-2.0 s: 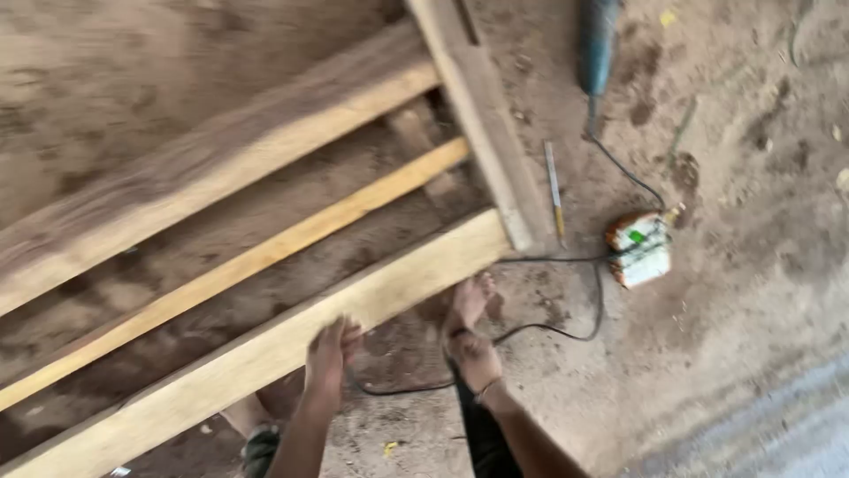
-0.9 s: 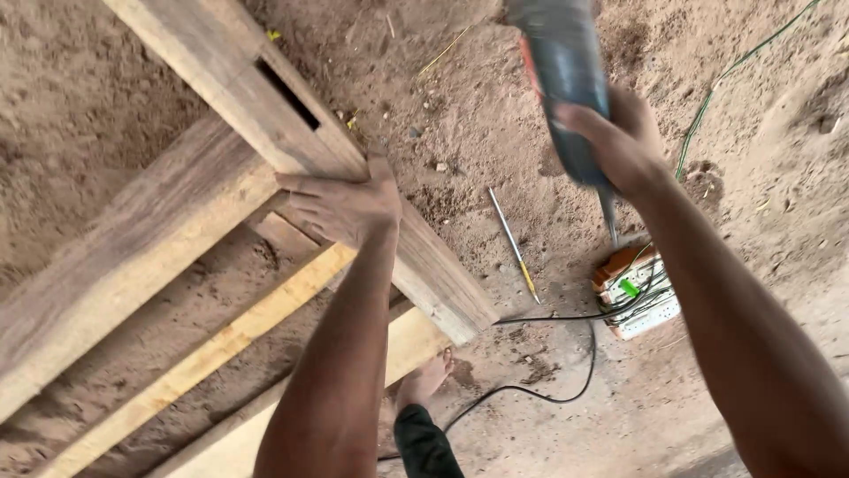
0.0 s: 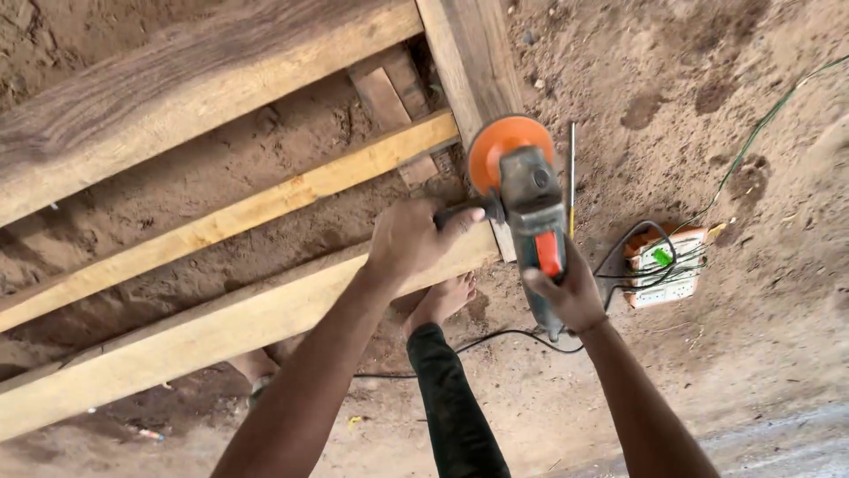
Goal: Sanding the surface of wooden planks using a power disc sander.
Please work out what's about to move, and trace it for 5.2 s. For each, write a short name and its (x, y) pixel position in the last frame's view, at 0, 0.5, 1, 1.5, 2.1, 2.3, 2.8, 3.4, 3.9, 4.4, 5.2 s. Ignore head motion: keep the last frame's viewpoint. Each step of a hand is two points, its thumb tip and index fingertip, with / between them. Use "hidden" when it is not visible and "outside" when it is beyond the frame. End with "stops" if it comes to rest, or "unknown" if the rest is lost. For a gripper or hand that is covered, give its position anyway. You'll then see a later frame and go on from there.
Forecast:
teal disc sander with orange pad and black cord: (535, 219) (490, 46) outside (482, 46) (496, 101) (498, 59) (532, 40) outside (541, 52) (569, 155) (516, 177)
left hand: (481, 223)/(454, 226) (438, 35)/(412, 60) outside/(411, 15) (429, 42)/(417, 65) (452, 97)/(443, 102) (453, 58)/(442, 76) (477, 30)/(456, 51) outside (475, 39)/(458, 56) (517, 138)/(498, 141) (475, 159)/(461, 166)
right hand: (524, 275)/(538, 234) (499, 120)/(517, 93) (508, 71)/(519, 46) (502, 117)/(505, 94) (525, 170)/(527, 159) (529, 130)/(534, 107) (554, 110)/(560, 125) (546, 53)/(543, 54) (559, 123)/(557, 134) (579, 213)/(573, 199) (534, 231)/(534, 210)

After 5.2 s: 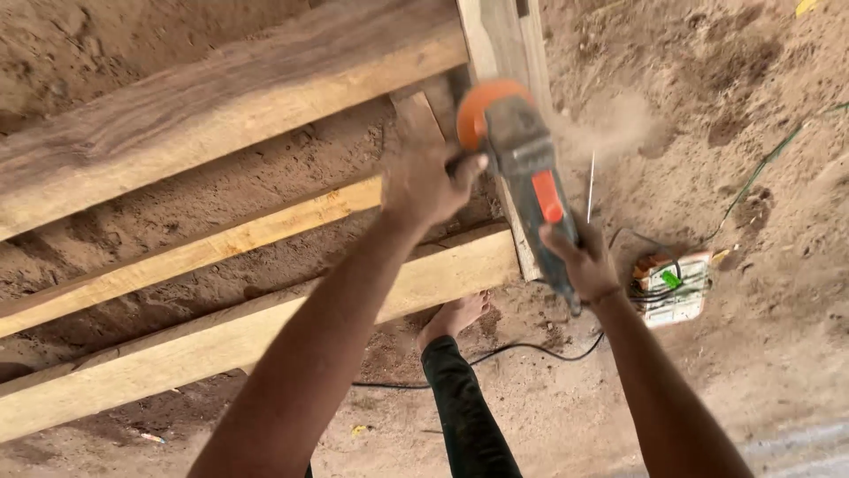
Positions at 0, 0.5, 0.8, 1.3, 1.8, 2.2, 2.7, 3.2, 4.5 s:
teal disc sander with orange pad and black cord: (529, 179) (513, 128) (520, 114) (552, 165) (566, 261) (530, 156) (550, 241) (558, 294) (537, 236)
left hand: (486, 161)/(472, 168) (449, 120)/(439, 135) (465, 101)/(442, 115) (505, 153)/(488, 159) (538, 246)/(508, 208) (481, 141)/(465, 150) (516, 228)/(489, 219) (529, 279)/(496, 276) (509, 210)/(478, 210)
right hand: (547, 232)/(547, 209) (535, 183)/(537, 170) (543, 177)/(546, 172) (568, 219)/(567, 205) (571, 300)/(567, 276) (542, 210)/(550, 181) (554, 289)/(557, 267) (556, 338)/(558, 318) (530, 294)/(549, 268)

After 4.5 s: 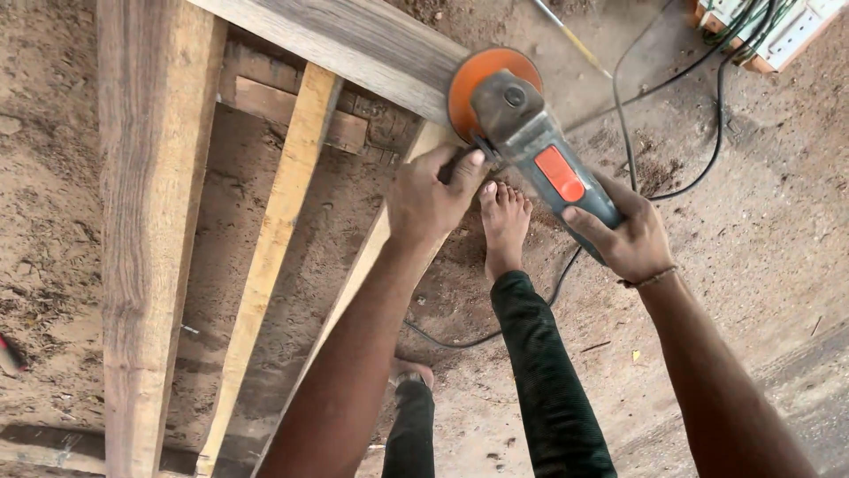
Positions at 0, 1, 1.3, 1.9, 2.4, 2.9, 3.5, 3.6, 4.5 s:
teal disc sander with orange pad and black cord: (537, 154) (537, 171) (505, 208) (460, 227) (460, 194) (472, 173) (510, 218) (498, 232) (428, 244)
left hand: (484, 154)/(466, 170) (496, 156)/(469, 160) (461, 196)/(444, 196) (407, 231)/(405, 231) (414, 200)/(401, 204) (425, 183)/(412, 189) (466, 218)/(449, 222) (455, 234)/(441, 236) (387, 260)/(379, 257)
right hand: (564, 218)/(584, 171) (546, 232)/(551, 212) (522, 260)/(526, 245) (487, 279)/(496, 263) (490, 247)/(504, 232) (502, 226)/(512, 213) (528, 268)/(534, 248) (516, 280)/(522, 262) (461, 290)/(472, 264)

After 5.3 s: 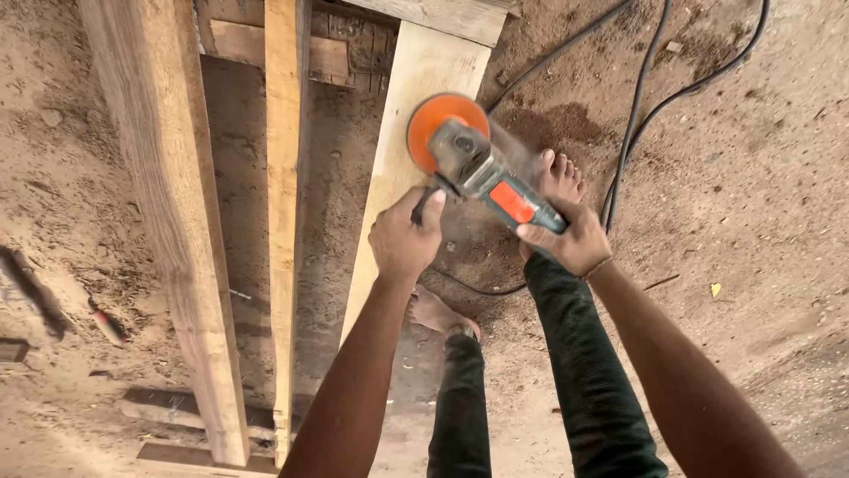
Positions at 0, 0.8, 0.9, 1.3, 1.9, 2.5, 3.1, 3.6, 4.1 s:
teal disc sander with orange pad and black cord: (492, 182) (494, 196) (477, 212) (476, 125) (435, 228) (428, 249) (477, 244) (444, 280) (449, 325)
left hand: (439, 193)/(431, 194) (445, 207)/(436, 209) (434, 228)/(425, 230) (418, 141)/(413, 145) (393, 251)/(390, 248) (404, 299)/(403, 313) (433, 299)/(426, 303) (405, 340)/(410, 347) (413, 352)/(408, 352)
right hand: (517, 234)/(530, 218) (525, 243)/(536, 225) (511, 255)/(528, 248) (504, 178)/(524, 163) (470, 267)/(488, 237) (626, 208)/(639, 169) outside (772, 235)/(764, 144) (477, 360)/(483, 320)

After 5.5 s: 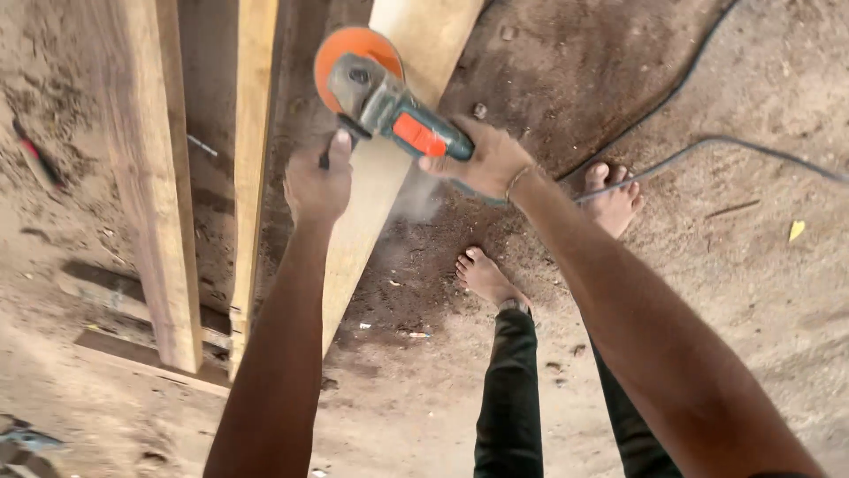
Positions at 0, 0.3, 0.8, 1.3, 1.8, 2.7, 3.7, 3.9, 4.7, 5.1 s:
teal disc sander with orange pad and black cord: (398, 117) (362, 196) (552, 41) (436, 127) (368, 218) (501, 116) (515, 87) (580, 63) (435, 221) (388, 295)
left hand: (342, 142)/(344, 150) (324, 217)/(328, 221) (454, 8)/(428, 22) (379, 138)/(372, 141) (327, 238)/(336, 240) (445, 115)/(433, 122) (442, 85)/(424, 111) outside/(418, 12) (383, 236)/(380, 238) (346, 320)/(349, 321)
right hand: (415, 171)/(435, 141) (389, 239)/(410, 197) (543, 73)/(561, 72) (446, 178)/(469, 170) (392, 259)/(417, 232) (516, 170)/(542, 145) (520, 145)/(550, 136) (568, 37)/(576, 47) (455, 265)/(475, 255) (411, 337)/(428, 308)

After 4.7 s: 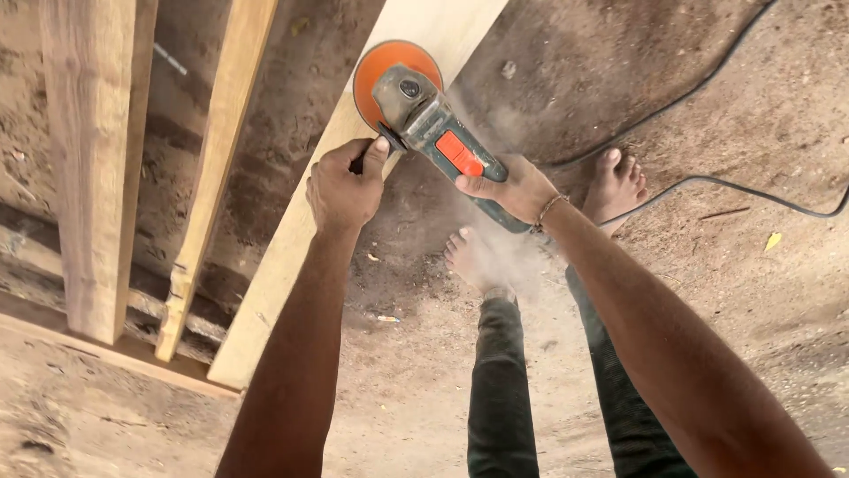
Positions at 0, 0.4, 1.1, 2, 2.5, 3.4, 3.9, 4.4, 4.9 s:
teal disc sander with orange pad and black cord: (442, 135) (375, 221) (509, 93) (357, 272) (239, 321) (191, 345) (243, 285) (316, 206) (292, 204)
left hand: (384, 140)/(377, 148) (326, 243)/(327, 247) (441, 87)/(426, 115) (306, 293)/(306, 284) (188, 342)/(196, 336) (153, 368)/(163, 359) (246, 315)/(241, 302) (273, 248)/(300, 244) (243, 242)/(276, 236)
right hand: (460, 187)/(476, 187) (399, 269)/(416, 245) (518, 144)/(542, 143) (379, 313)/(402, 297) (263, 356)/(292, 338) (210, 379)/(237, 351) (256, 329)/(286, 286) (363, 239)/(396, 200) (347, 238)/(371, 199)

